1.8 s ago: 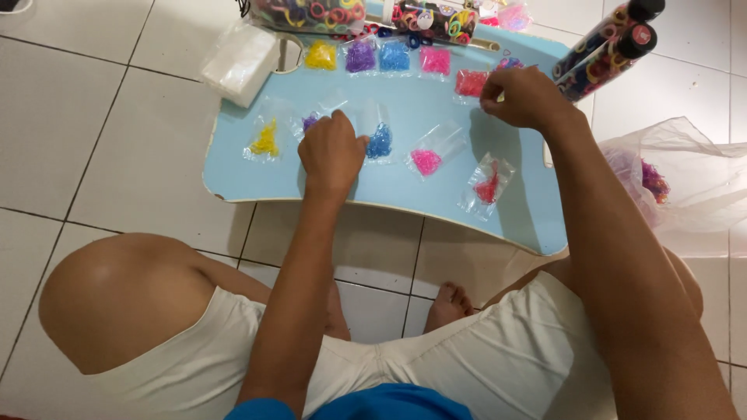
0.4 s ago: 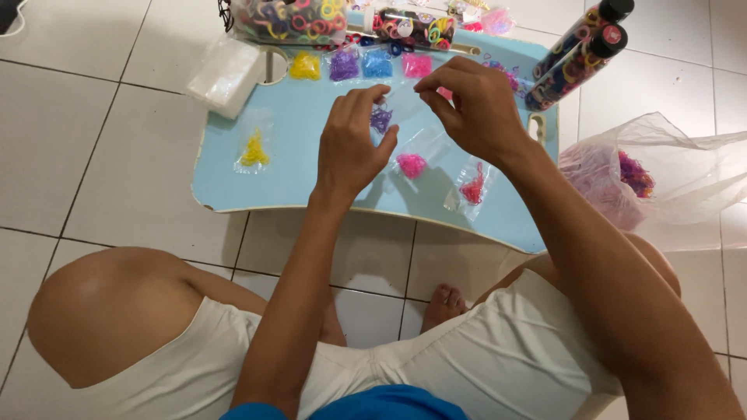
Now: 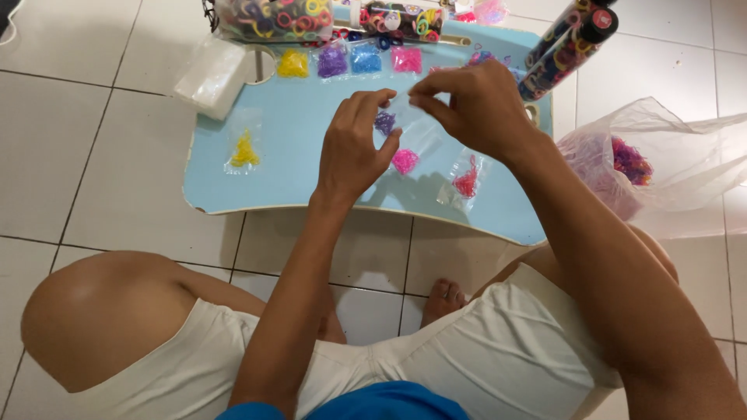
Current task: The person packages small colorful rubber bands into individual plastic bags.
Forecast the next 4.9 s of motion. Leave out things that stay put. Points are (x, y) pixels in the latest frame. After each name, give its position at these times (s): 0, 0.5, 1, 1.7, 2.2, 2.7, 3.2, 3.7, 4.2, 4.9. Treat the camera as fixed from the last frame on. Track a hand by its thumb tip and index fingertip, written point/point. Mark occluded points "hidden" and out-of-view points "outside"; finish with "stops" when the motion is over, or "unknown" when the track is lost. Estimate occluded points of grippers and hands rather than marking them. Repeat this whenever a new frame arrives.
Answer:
small clear plastic bag of purple rubber bands: (386, 120) (310, 124) hidden hidden (292, 143) stops
left hand: (393, 129)/(393, 94) (321, 126)/(302, 94) (314, 136)/(289, 98) (331, 137)/(310, 102) (404, 157)/(401, 135) (391, 179)/(375, 140) (405, 180)/(383, 148) (403, 177)/(388, 152) (408, 177)/(389, 150) (409, 178)/(391, 159)
right hand: (409, 99)/(412, 97) (488, 103)/(472, 102) (460, 101)/(459, 103) (447, 104)/(450, 99) (456, 127)/(455, 118) (453, 118)/(445, 106) (438, 135)/(434, 132) (429, 130)/(421, 126) (508, 103)/(499, 88) (475, 103)/(458, 84)

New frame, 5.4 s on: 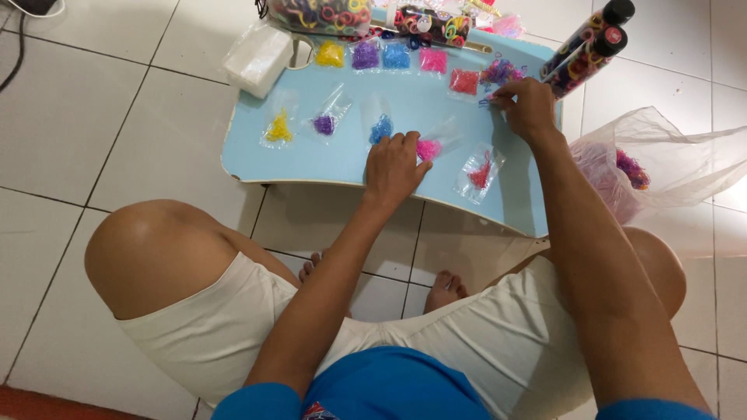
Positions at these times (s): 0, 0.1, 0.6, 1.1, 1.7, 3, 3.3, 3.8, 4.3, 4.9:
small clear plastic bag of purple rubber bands: (326, 121) (326, 121) (326, 121) (326, 121) (326, 121) (326, 105) (382, 109) (424, 132) (421, 128) (421, 137)
left hand: (425, 164)/(414, 139) (426, 164)/(414, 139) (426, 164)/(413, 139) (425, 165)/(413, 139) (426, 164)/(413, 136) (332, 106)/(324, 94) (395, 114)/(385, 91) (436, 140)/(433, 113) (432, 136)/(421, 107) (437, 144)/(427, 114)
right hand: (497, 96)/(493, 92) (497, 97)/(495, 91) (507, 109)/(500, 99) (490, 120)/(487, 112) (489, 116)/(492, 115) (466, 111)/(465, 102) (466, 97)/(463, 93) (459, 112)/(455, 108) (496, 113)/(495, 111) (466, 99)/(473, 104)

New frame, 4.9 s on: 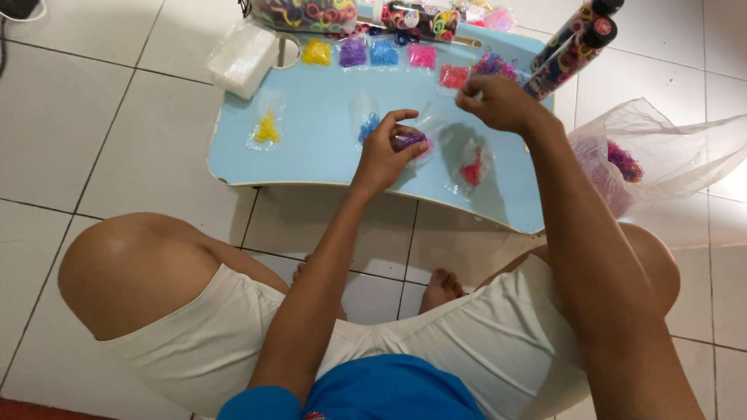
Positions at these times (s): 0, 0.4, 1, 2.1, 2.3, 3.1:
small clear plastic bag of purple rubber bands: (411, 140) (416, 142) (427, 148) (442, 108) (435, 117) (383, 130)
left hand: (427, 147)/(416, 116) (434, 151)/(425, 116) (451, 164)/(444, 138) (388, 286)/(391, 270) (403, 199)/(397, 180) (397, 134)/(390, 115)
right hand: (456, 100)/(463, 104) (446, 116)/(443, 122) (440, 149)/(445, 143) (454, 99)/(459, 96) (450, 110)/(452, 108) (493, 118)/(500, 110)

